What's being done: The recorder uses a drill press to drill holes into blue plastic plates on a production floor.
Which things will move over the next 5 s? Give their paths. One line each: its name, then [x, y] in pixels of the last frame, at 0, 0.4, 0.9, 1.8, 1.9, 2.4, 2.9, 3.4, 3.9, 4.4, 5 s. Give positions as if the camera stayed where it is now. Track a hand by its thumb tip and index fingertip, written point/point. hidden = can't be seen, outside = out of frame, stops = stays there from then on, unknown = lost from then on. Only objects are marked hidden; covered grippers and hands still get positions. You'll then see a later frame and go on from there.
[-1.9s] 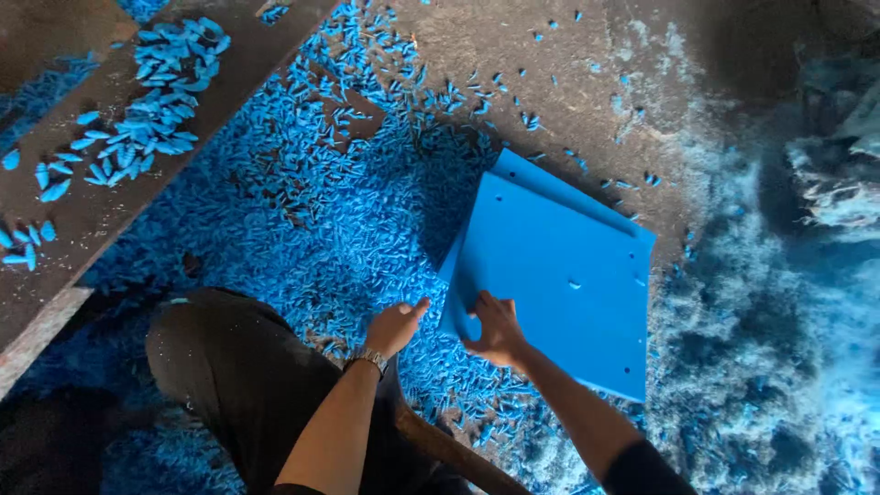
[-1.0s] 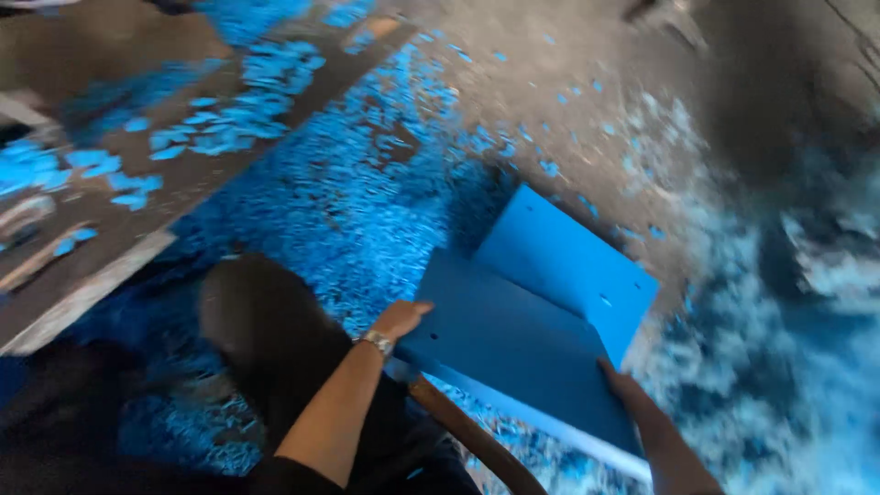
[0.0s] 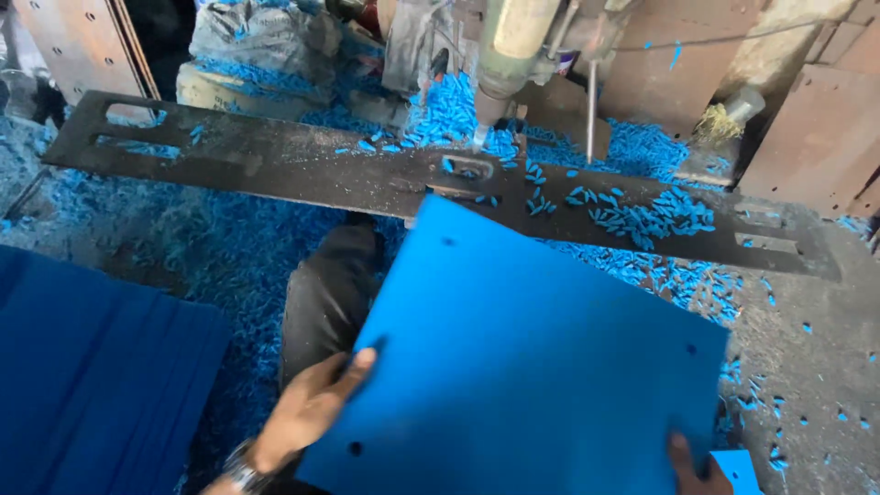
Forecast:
blue plastic plate with corner holes: [523, 378] [390, 374] [410, 369] [412, 367] [412, 366] [415, 369] [399, 361] [376, 335] [365, 300] [370, 301] [372, 305]
drill press spoked feed handle: [600, 34] [600, 34] [600, 34] [600, 34] [600, 34] [600, 34] [600, 34] [600, 34] [600, 34] [600, 34] [530, 15]
left hand: [372, 360]/[365, 386] [220, 421]/[219, 451] [233, 436]/[251, 460] [240, 439]/[254, 458] [244, 438]/[259, 460] [254, 462]/[250, 441] [228, 397]/[238, 413] [222, 390]/[221, 405] [214, 370]/[215, 384] [420, 205]/[374, 162] [440, 188]/[391, 145]
right hand: [666, 436]/[677, 443] [533, 374]/[553, 380] [417, 224]/[419, 205] [355, 225]/[368, 189] [364, 208]/[394, 170] [466, 326]/[475, 283] [556, 425]/[572, 392] [552, 354]/[548, 325] [540, 282]/[533, 269] [627, 77]/[642, 64] outside/[651, 3]

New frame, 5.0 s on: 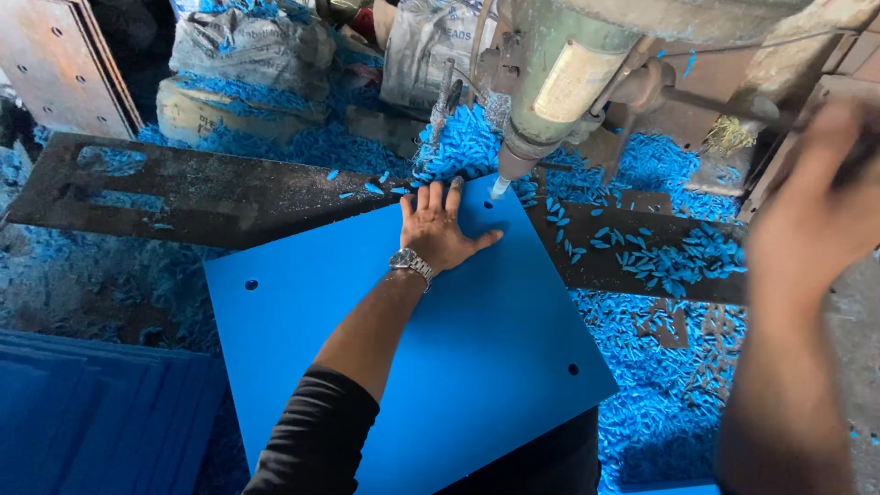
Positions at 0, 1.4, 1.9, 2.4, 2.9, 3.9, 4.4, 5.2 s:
right hand: [837, 114]/[811, 111] [712, 76]/[641, 52] unknown

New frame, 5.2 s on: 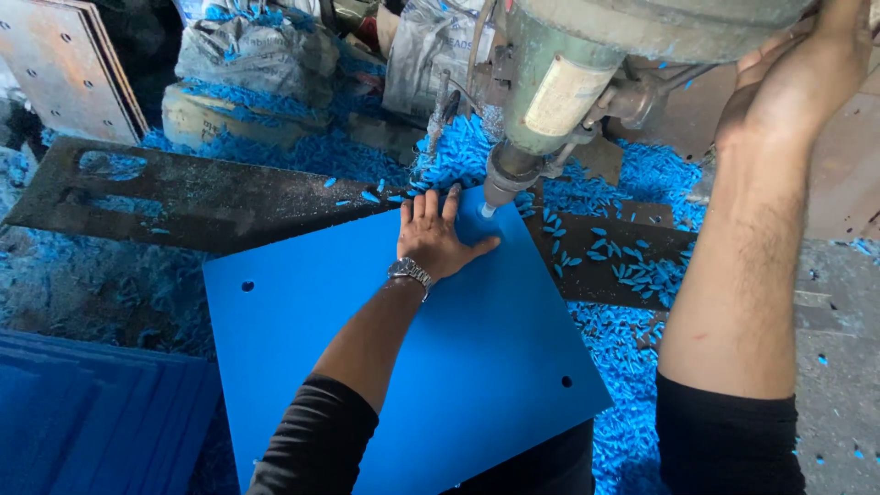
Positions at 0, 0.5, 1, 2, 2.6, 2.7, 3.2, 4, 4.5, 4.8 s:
right hand: outside/[812, 19] outside/[819, 37] [852, 9]/[810, 39] [865, 29]/[806, 55] [861, 56]/[810, 71] [861, 55]/[803, 81] [847, 65]/[796, 78] [839, 83]/[799, 65] [845, 91]/[798, 84] [840, 100]/[797, 102]

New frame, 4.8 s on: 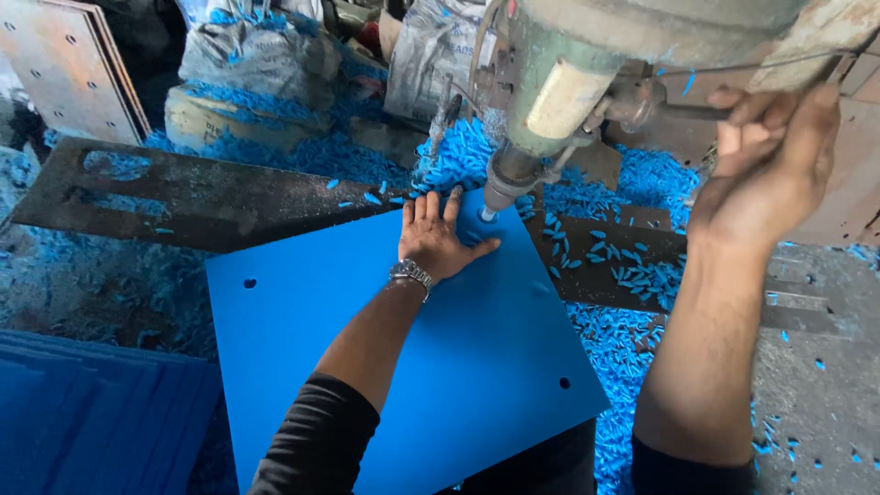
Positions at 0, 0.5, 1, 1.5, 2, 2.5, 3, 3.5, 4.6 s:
right hand: [831, 99]/[790, 102] [825, 111]/[780, 127] [828, 102]/[784, 120] [824, 122]/[775, 139] [818, 133]/[764, 159] [815, 146]/[762, 167] [812, 154]/[752, 174] [804, 163]/[749, 183] [789, 186]/[742, 207]

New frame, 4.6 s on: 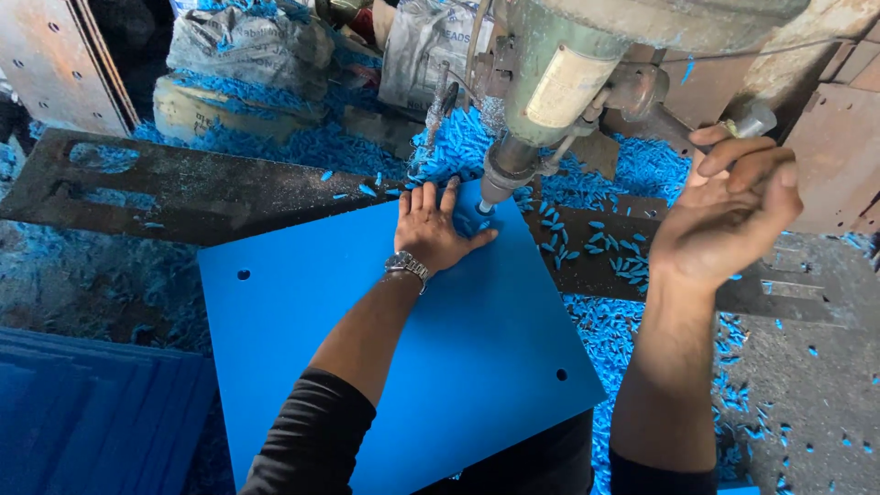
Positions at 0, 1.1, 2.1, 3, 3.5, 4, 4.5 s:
blue plastic plate with corner holes: [399, 337] [401, 342] [406, 341] [398, 363] [386, 378] [322, 380] [344, 396]
left hand: [495, 234]/[452, 176] [496, 234]/[453, 176] [499, 238]/[457, 183] [612, 414]/[603, 366] outside outside [216, 428]/[166, 399]
right hand: [795, 173]/[746, 195] [764, 175]/[746, 189] [669, 70]/[619, 88] [668, 377]/[646, 379] [500, 319]/[515, 276] [510, 450]/[491, 379] outside

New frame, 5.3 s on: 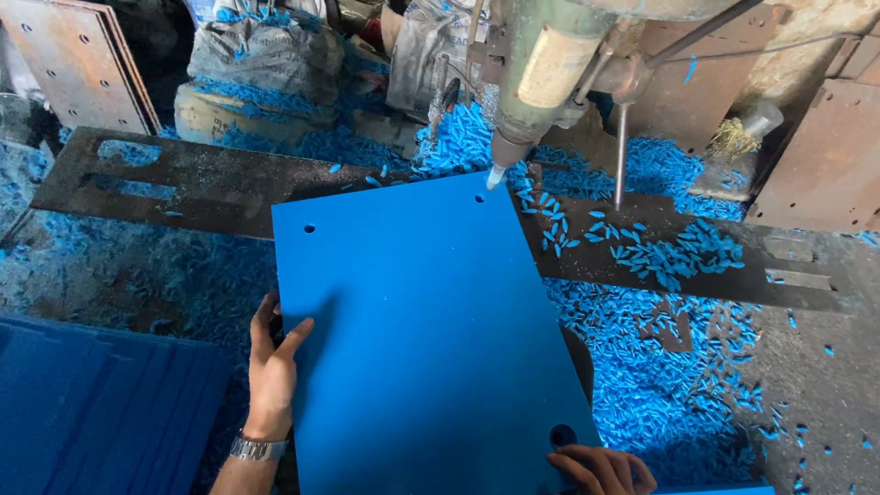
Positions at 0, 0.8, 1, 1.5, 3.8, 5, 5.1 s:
left hand: [305, 326]/[271, 295] [436, 233]/[408, 194] [473, 213]/[434, 169] [478, 220]/[433, 177] [485, 223]/[441, 171] stops
right hand: [559, 472]/[552, 457] [561, 431]/[555, 396] [646, 258]/[667, 233] outside unknown

